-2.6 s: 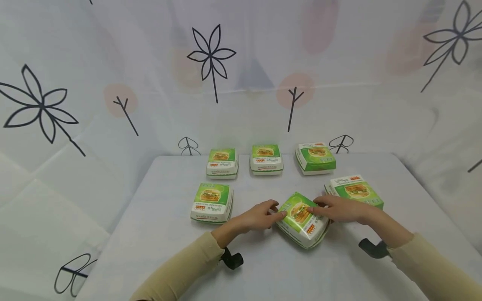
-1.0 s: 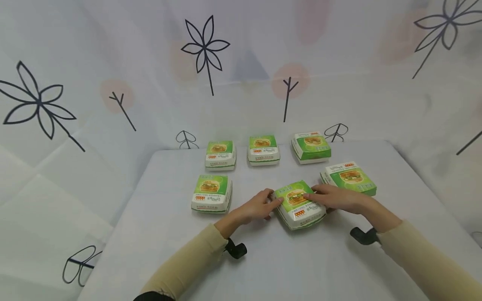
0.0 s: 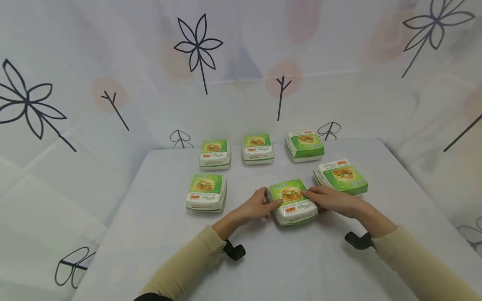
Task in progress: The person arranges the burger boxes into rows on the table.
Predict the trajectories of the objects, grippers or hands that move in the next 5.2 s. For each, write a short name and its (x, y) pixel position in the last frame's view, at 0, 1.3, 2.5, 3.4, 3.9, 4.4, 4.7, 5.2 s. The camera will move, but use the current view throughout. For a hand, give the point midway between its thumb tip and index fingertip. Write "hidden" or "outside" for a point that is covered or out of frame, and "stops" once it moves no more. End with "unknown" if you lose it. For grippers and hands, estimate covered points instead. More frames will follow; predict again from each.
green and white burger box: (292, 202) (289, 200) (267, 182) (261, 187) stops
left hand: (283, 196) (280, 189) (257, 173) (250, 177) (254, 176) (274, 168) (284, 162) (297, 152)
right hand: (310, 196) (308, 196) (285, 179) (279, 183) (284, 186) (302, 175) (312, 167) (323, 150)

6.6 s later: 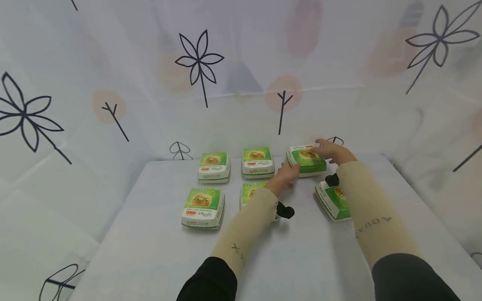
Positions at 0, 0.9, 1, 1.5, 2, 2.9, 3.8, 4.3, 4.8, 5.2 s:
right hand: (321, 146) (327, 154) (325, 152) (326, 159) (327, 160) (326, 157) (328, 159) (329, 165) (330, 167) (327, 163)

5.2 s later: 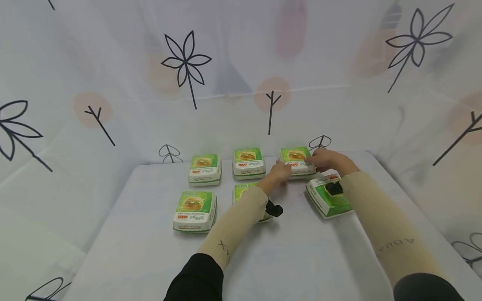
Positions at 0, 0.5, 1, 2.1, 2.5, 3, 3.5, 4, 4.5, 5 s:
left hand: (291, 164) (288, 162) (287, 161) (309, 184) (320, 197) (324, 199) (323, 197) (325, 200) (321, 201) (315, 193)
right hand: (316, 161) (314, 158) (318, 156) (350, 174) (353, 181) (353, 185) (356, 190) (348, 184) (349, 185) (350, 191)

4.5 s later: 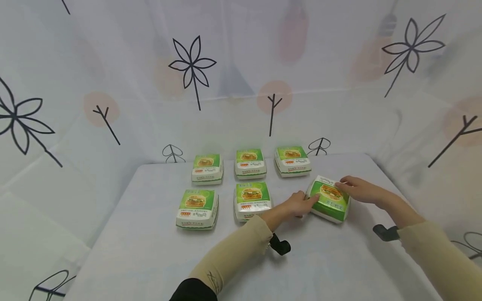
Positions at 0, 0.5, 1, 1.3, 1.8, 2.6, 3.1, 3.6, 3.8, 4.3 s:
left hand: (320, 200) (314, 193) (313, 189) (313, 194) (313, 194) (317, 200) (315, 199) (315, 196) stops
right hand: (347, 185) (348, 190) (346, 194) (344, 189) (344, 192) (339, 186) (340, 190) (340, 192) (341, 191) (343, 195)

